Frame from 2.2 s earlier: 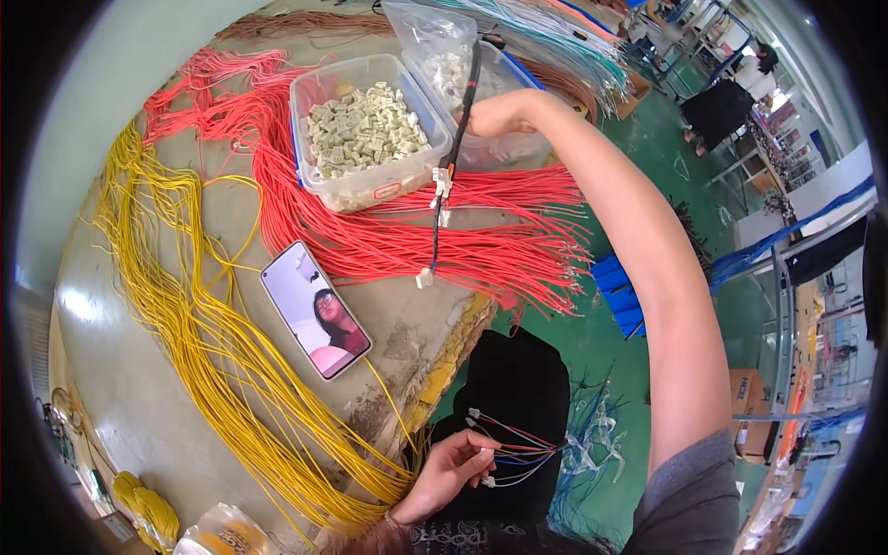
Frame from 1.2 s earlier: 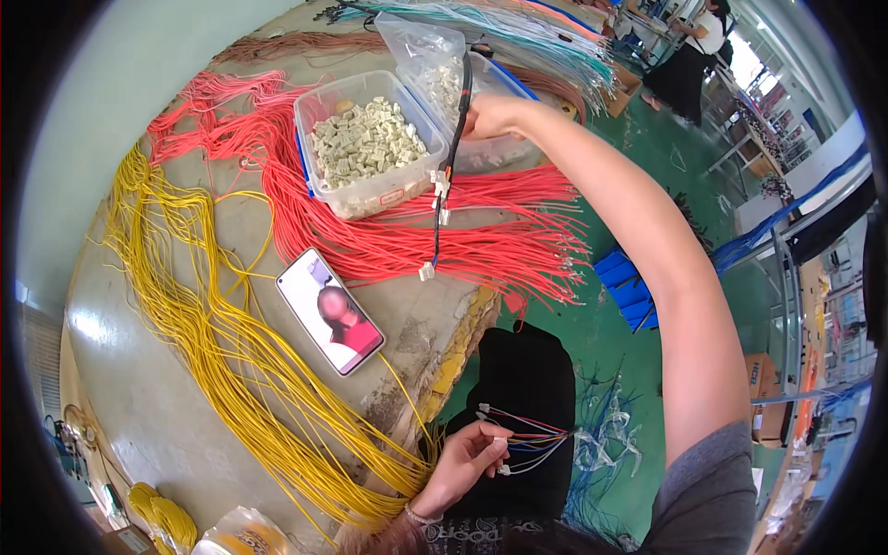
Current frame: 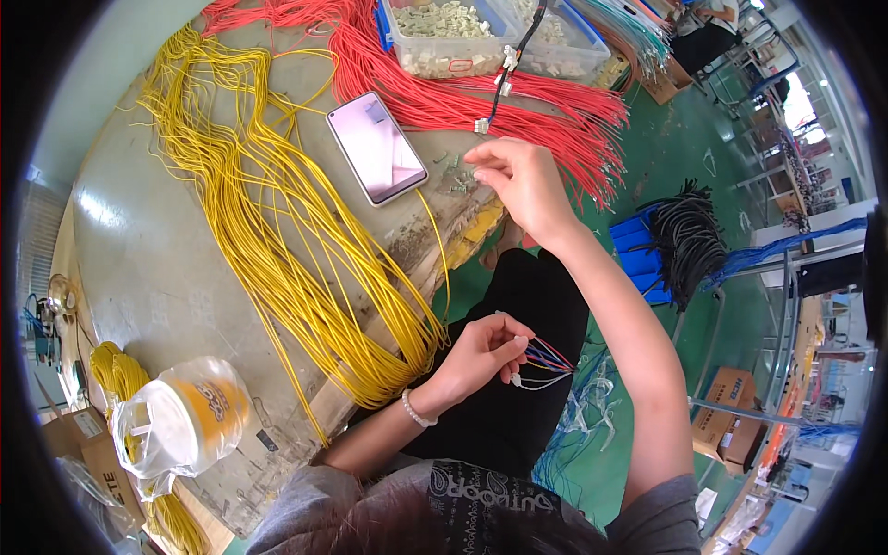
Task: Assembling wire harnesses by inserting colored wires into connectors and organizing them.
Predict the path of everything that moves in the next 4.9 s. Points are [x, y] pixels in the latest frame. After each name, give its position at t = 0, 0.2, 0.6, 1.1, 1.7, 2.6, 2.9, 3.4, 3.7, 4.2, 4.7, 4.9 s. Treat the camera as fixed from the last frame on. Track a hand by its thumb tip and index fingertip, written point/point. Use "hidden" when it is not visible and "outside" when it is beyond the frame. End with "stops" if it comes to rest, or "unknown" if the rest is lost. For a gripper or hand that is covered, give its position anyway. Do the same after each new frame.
black-sleeved wire harness with white connectors: [547, 359] [545, 362] [546, 364] [541, 362] [531, 362] [550, 394] [553, 396] [553, 400] stops
small gray connector clip: hidden hidden [489, 172] [507, 175] [538, 373] [551, 396] [554, 397] [554, 401] [552, 400] [551, 403] [544, 401] [540, 405]
left hand: [527, 340]/[531, 340] [527, 342]/[529, 343] [528, 346]/[531, 347] [518, 343]/[523, 341] [511, 349]/[517, 348] [543, 386]/[536, 383] [545, 390]/[539, 385] [546, 394]/[541, 389] [549, 396]/[541, 390] [546, 395]/[542, 392] stops
right hand: [484, 172]/[475, 158] [485, 169]/[478, 156] [497, 177]/[499, 165] [513, 185]/[509, 172] [543, 383]/[539, 361] [551, 408]/[564, 383] [551, 410]/[564, 385] [554, 412]/[566, 392] [550, 408]/[562, 389] [550, 411]/[559, 392] [541, 410]/[547, 397] [547, 407]/[548, 397]

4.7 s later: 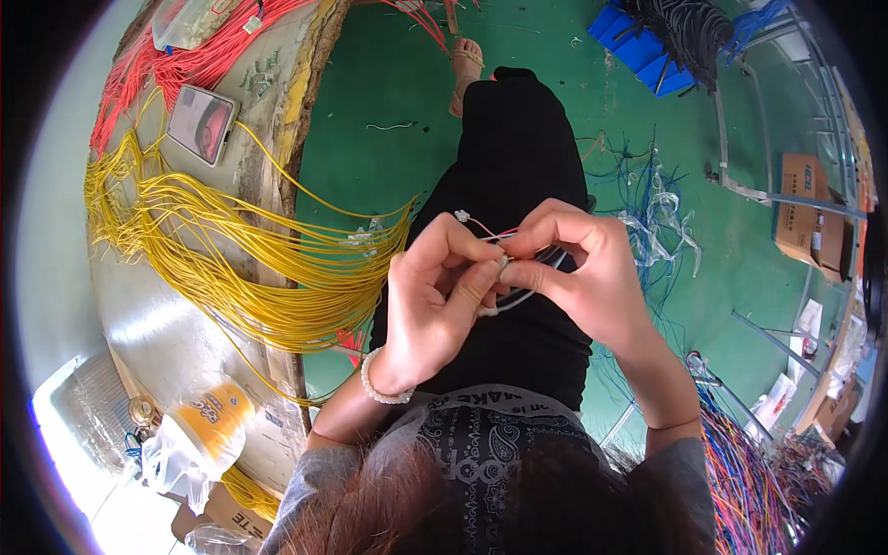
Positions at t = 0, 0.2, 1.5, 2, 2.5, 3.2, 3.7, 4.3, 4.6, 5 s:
black-sleeved wire harness with white connectors: [511, 266] [512, 266] [791, 193] hidden hidden hidden hidden hidden hidden hidden
right hand: [505, 277]/[507, 255] [518, 268]/[516, 252] [680, 290]/[677, 293] unknown

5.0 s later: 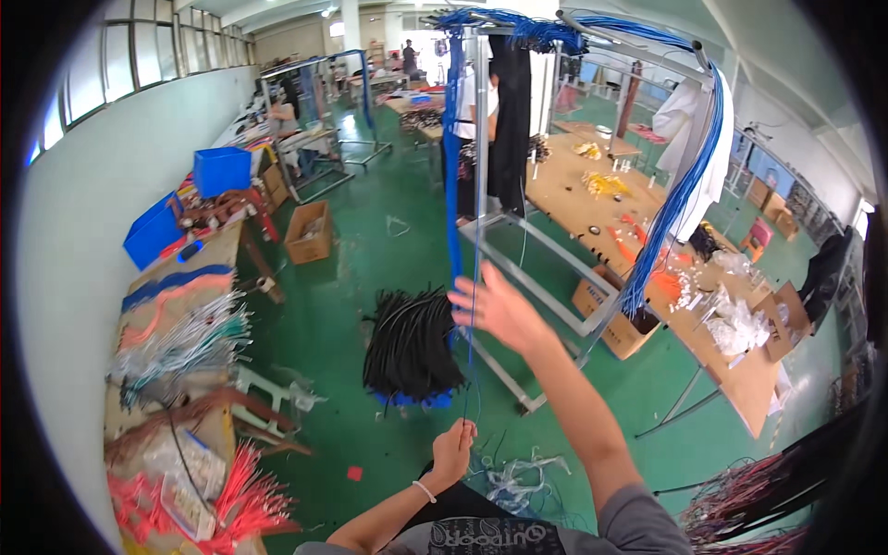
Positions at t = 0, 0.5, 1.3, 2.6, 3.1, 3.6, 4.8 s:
bunch of long colored wires: [469, 375] [455, 437] [366, 537] [483, 380] [378, 501] [331, 554] [299, 522]
left hand: [468, 425]/[469, 432] [437, 510]/[434, 500] [312, 523]/[325, 519] outside outside outside [270, 524]/[274, 525]
right hand: [498, 275]/[479, 268] [475, 331]/[457, 334] [413, 538]/[416, 542] [472, 237]/[467, 231] [367, 448]/[366, 455] [348, 520]/[353, 531] [284, 507]/[283, 512]

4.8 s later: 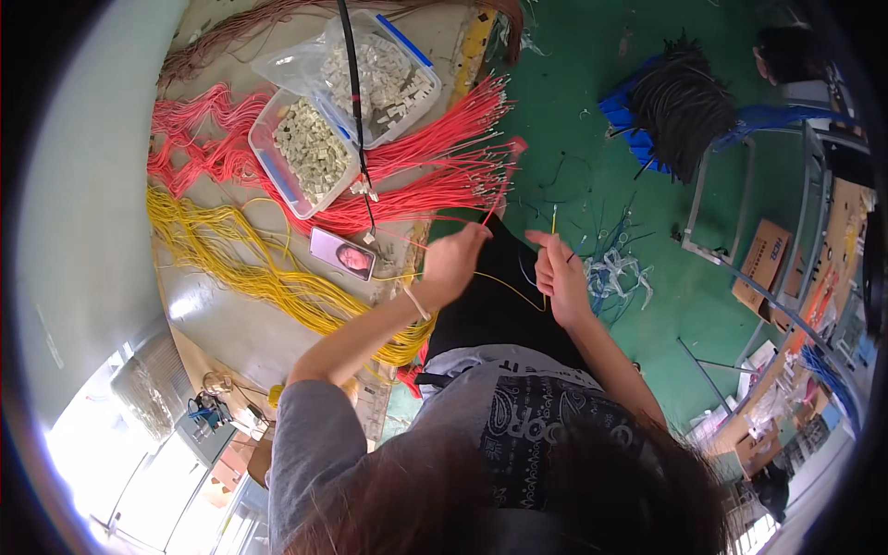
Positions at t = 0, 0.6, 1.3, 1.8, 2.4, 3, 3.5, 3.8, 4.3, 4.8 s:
bunch of long colored wires: [549, 271] [552, 211] [549, 211] [575, 210] [698, 224] [618, 92] [609, 41] [641, 58] [635, 59] [623, 75]
left hand: [481, 235]/[480, 235] [509, 196]/[507, 186] [482, 163]/[476, 163] [512, 192]/[515, 183] [546, 78]/[550, 75] [524, 17]/[520, 13] [503, 66]/[503, 57] [518, 32]/[523, 27] outside [558, 3]/outside
right hand: [547, 241]/[532, 241] [554, 177]/[538, 197] [549, 181]/[530, 184] [593, 169]/[577, 184] [765, 217]/[753, 214] [638, 58]/[620, 59] [648, 18]/[624, 8] [679, 32]/[662, 28] [657, 39]/[640, 43] [643, 57]/[628, 54]

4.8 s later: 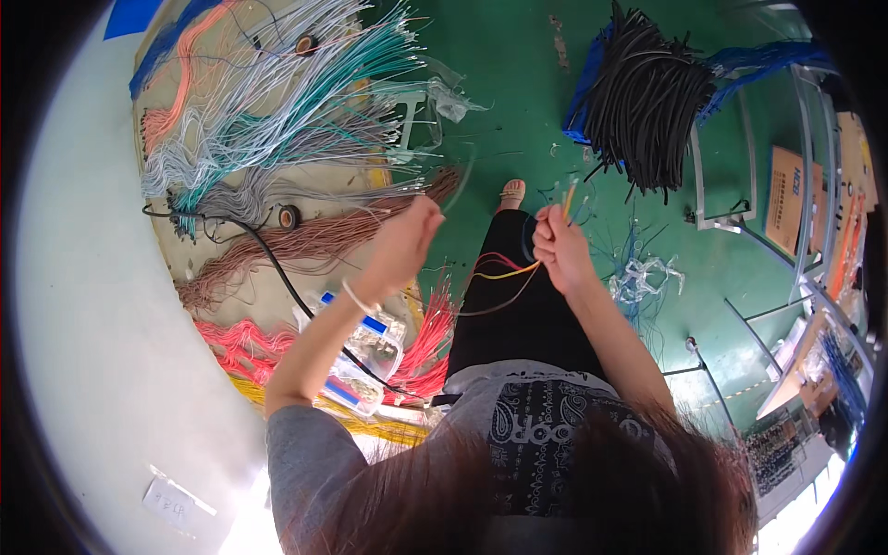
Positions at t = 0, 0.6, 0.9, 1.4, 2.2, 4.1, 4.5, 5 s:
bunch of long colored wires: [537, 262] [561, 235] [569, 229] [538, 221] [490, 162] [469, 100] [490, 104] [480, 108]
left hand: [440, 227]/[435, 221] [493, 307]/[488, 299] [493, 295]/[490, 289] [374, 154]/[379, 144] [472, 122]/[461, 117] [447, 89]/[436, 80] [297, 40]/[300, 26] [372, 40]/[373, 37]
right hand: [559, 205]/[539, 218] [598, 164]/[572, 168] [607, 158]/[588, 165] [560, 150]/[544, 167] [501, 79]/[474, 98] [490, 35]/[464, 45] [517, 51]/[503, 68] [499, 61]/[481, 77]

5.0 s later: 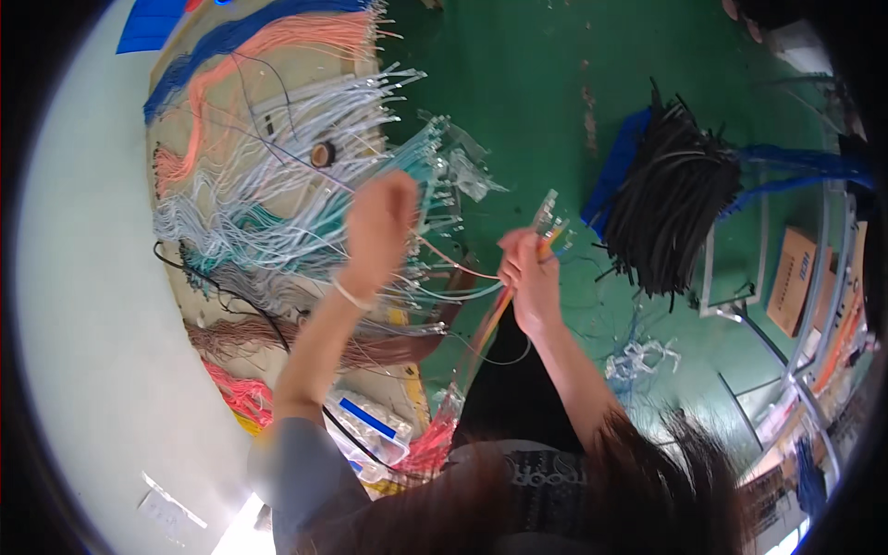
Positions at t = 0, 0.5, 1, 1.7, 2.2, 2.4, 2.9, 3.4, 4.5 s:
bunch of long colored wires: [505, 291] [562, 364] [684, 479] [680, 484] [655, 482] [663, 464] [667, 401] [675, 453] [588, 547]
black sleeve tube: hidden hidden hidden hidden hidden hidden [633, 233] [660, 422] [571, 550]
left hand: [397, 189]/[397, 187] [547, 380]/[546, 362] [603, 485]/[625, 481] [657, 504]/[662, 502] [654, 471]/[670, 468] [645, 369]/[642, 369] [635, 269]/[627, 253] [650, 448]/[651, 443] [570, 554]/[572, 552]
right hand: [533, 233]/[511, 251] [630, 322]/[611, 344] [744, 496]/[730, 500] [756, 551]/[754, 547] [721, 550]/[719, 546] [696, 464]/[686, 469] [660, 406]/[651, 414] [666, 458]/[663, 462] [575, 551]/[577, 547]

